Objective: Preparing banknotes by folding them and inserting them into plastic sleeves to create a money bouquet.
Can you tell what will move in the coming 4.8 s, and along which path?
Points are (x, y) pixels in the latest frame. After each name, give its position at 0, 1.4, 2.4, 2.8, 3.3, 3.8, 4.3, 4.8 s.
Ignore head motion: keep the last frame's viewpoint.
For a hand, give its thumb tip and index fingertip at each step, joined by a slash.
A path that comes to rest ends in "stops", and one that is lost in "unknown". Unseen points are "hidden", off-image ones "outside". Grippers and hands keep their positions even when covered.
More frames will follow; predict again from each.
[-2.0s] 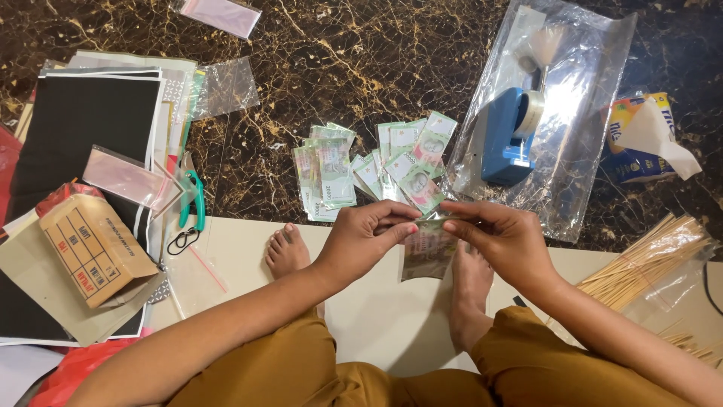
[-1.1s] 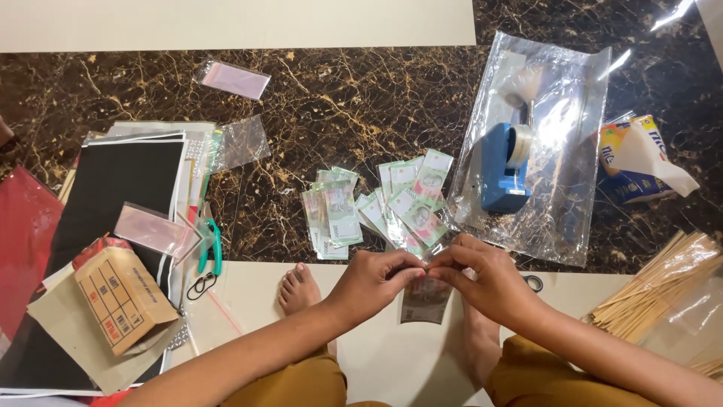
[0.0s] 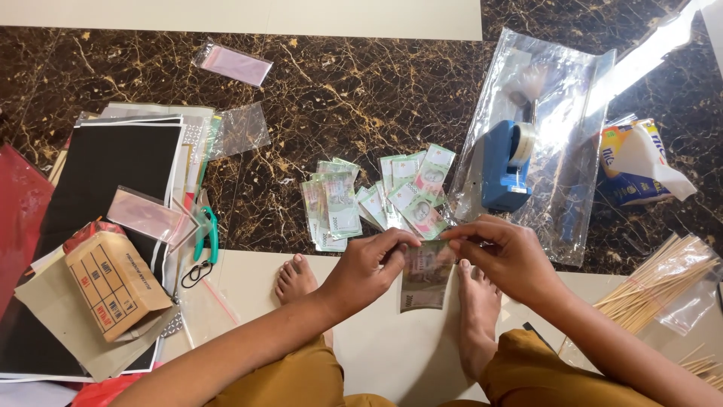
green banknote in clear sleeve: (426, 274) (404, 272) (404, 272) (402, 269) (396, 251) stops
left hand: (399, 252)/(416, 245) (397, 245)/(411, 231) (394, 243)/(409, 227) (392, 242)/(405, 225) (384, 234)/(393, 211) (390, 233)/(400, 210) (394, 236)/(407, 214) (395, 237)/(408, 215)
right hand: (456, 246)/(450, 237) (519, 183)/(526, 186) (515, 198)/(521, 202) (508, 223)/(512, 222) (448, 209)/(440, 208) (408, 237)/(408, 232) (409, 234)/(408, 231) (405, 230)/(412, 226)

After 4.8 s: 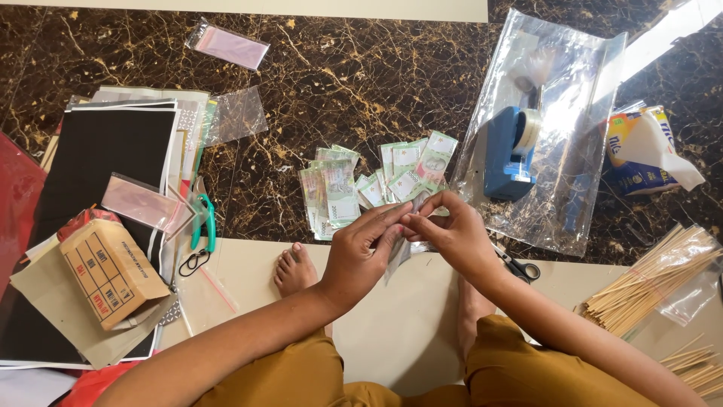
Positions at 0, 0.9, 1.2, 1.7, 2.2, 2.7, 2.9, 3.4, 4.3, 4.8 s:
green banknote in clear sleeve: (404, 240) (381, 225) (385, 219) (347, 184) stops
green banknote in clear sleeve: (409, 189) (409, 189) (409, 189) (409, 189) (416, 197) (453, 202) (476, 201) (478, 167) (464, 231) (450, 235)
left hand: (398, 226)/(412, 203) (370, 209)/(371, 192) (362, 208)/(352, 177) (362, 213)/(354, 182) (372, 216)/(371, 194) (386, 204)/(411, 222) (416, 252)/(418, 237) (405, 240)/(399, 227) (412, 226)/(411, 218) (404, 224)/(405, 218)
right hand: (408, 219)/(415, 215) (398, 260)/(399, 266) (402, 251)/(404, 256) (393, 220)/(408, 208) (450, 206)/(448, 202) (455, 186)/(450, 179) (462, 184)/(455, 179) (420, 238)/(403, 232) (438, 223)/(425, 212) (447, 230)/(446, 179)

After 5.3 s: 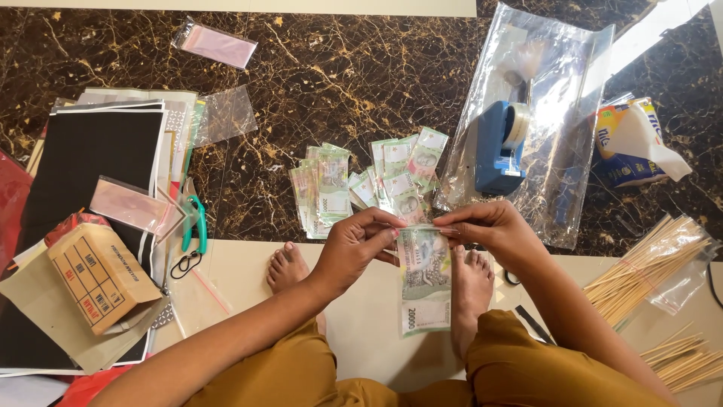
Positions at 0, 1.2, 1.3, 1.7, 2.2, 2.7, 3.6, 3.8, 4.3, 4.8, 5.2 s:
green banknote in clear sleeve: (425, 278) (419, 261) (420, 269) (410, 279) (423, 266) (422, 277) (409, 276) stops
left hand: (393, 233)/(400, 225) (404, 242)/(410, 231) (411, 254)/(411, 239) (408, 251)/(412, 249) (393, 257)/(422, 246) (403, 241)/(400, 222) (400, 245)/(415, 235) (397, 246)/(411, 234) (396, 248)/(410, 236) (394, 245)/(410, 233) (394, 244)/(409, 229)
right hand: (448, 230)/(442, 219) (443, 242)/(440, 235) (441, 242)/(437, 237) (430, 252)/(425, 248) (446, 249)/(440, 246) (450, 241)/(450, 235) (446, 229)/(444, 208) (499, 185)/(511, 174) (513, 170)/(519, 173) (519, 173)/(524, 180) (516, 182)/(521, 188)

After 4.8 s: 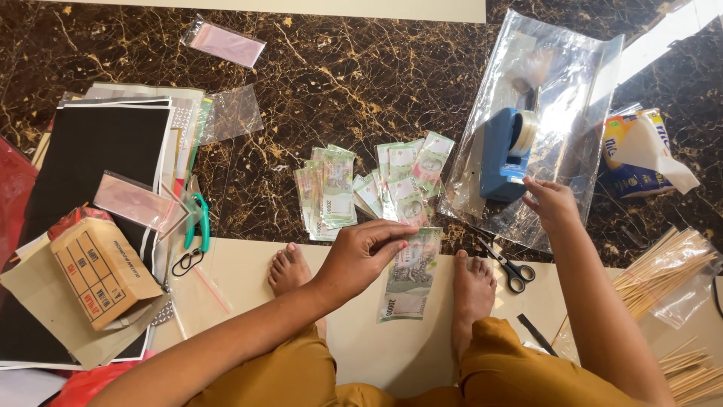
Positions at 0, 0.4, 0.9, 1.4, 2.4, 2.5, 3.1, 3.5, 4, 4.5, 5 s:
green banknote in clear sleeve: (411, 274) (410, 272) (410, 270) (407, 269) (402, 244) (400, 244) (399, 244) (402, 239) (366, 238) (318, 175) (315, 176)
left hand: (401, 244)/(417, 232) (401, 243)/(416, 228) (399, 241)/(414, 226) (397, 240)/(413, 225) (396, 231)/(403, 205) (397, 231)/(404, 205) (399, 231)/(408, 208) (392, 227)/(402, 206) (358, 222)/(369, 208) (304, 186)/(314, 168) (360, 223)/(367, 212)
right hand: (526, 177)/(530, 184) (522, 185)/(527, 192) (517, 188)/(524, 188) (523, 207)/(529, 210) (417, 229)/(427, 192) (417, 228)/(429, 193) (419, 226)/(431, 195) (408, 231)/(414, 214) (419, 264)/(421, 246) (434, 241)/(433, 232) (438, 228)/(437, 224)

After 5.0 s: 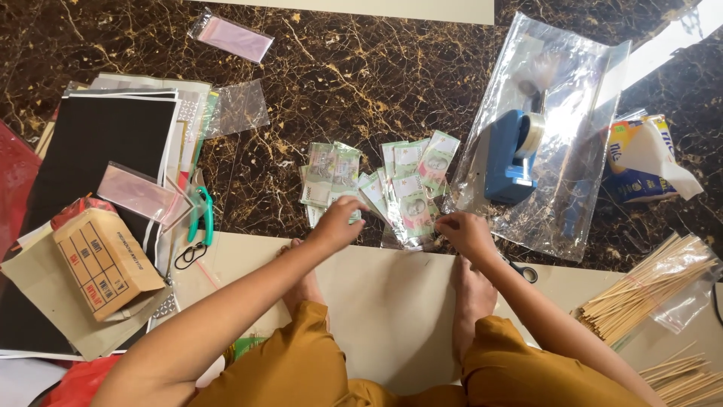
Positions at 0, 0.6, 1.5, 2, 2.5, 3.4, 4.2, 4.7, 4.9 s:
green banknote in clear sleeve: (415, 208) (416, 208) (400, 186) (432, 198) (432, 211) (423, 260) (428, 270) (435, 295) (429, 293)
left hand: (362, 222)/(370, 211) (394, 265)/(402, 258) (385, 218)/(388, 213) (410, 232)/(415, 227) (406, 229)/(420, 241) (409, 231)/(407, 221) (404, 232)/(408, 225) (413, 252)/(416, 247) (415, 245)/(415, 248)
right hand: (440, 229)/(439, 224) (433, 236)/(433, 229) (450, 206)/(443, 187) (421, 232)/(400, 221) (475, 188)/(456, 171) (434, 230)/(434, 188) (449, 235)/(444, 222) (471, 255)/(462, 250) (471, 260)/(460, 257)

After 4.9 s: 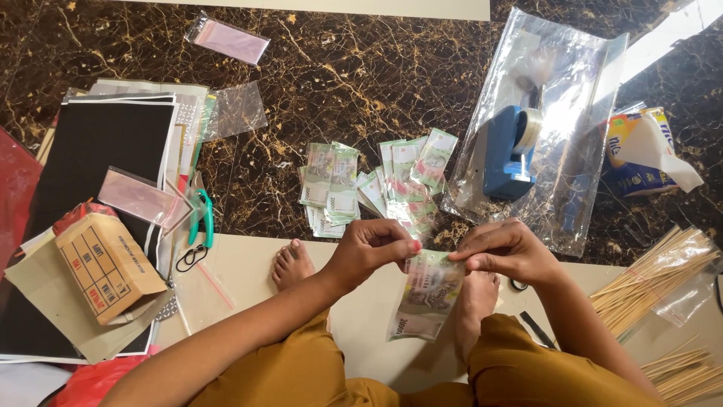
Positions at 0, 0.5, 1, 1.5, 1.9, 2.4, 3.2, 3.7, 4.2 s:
green banknote in clear sleeve: (427, 294) (426, 265) (419, 273) (417, 270) (419, 265) (420, 262) (420, 258) (419, 251) (411, 245)
left hand: (413, 247)/(413, 249) (418, 241)/(422, 224) (420, 261)/(422, 256) (420, 259)/(423, 262) (406, 256)/(419, 258) (415, 253)/(411, 251) (410, 247)/(408, 252) (406, 245)/(406, 248) (403, 241)/(405, 244)
right hand: (470, 261)/(458, 258) (454, 250)/(449, 227) (439, 259)/(435, 257) (433, 270)/(435, 263) (436, 254)/(440, 255) (440, 252)/(443, 251) (443, 251)/(445, 248) (467, 201)/(468, 135) (418, 249)/(421, 244)

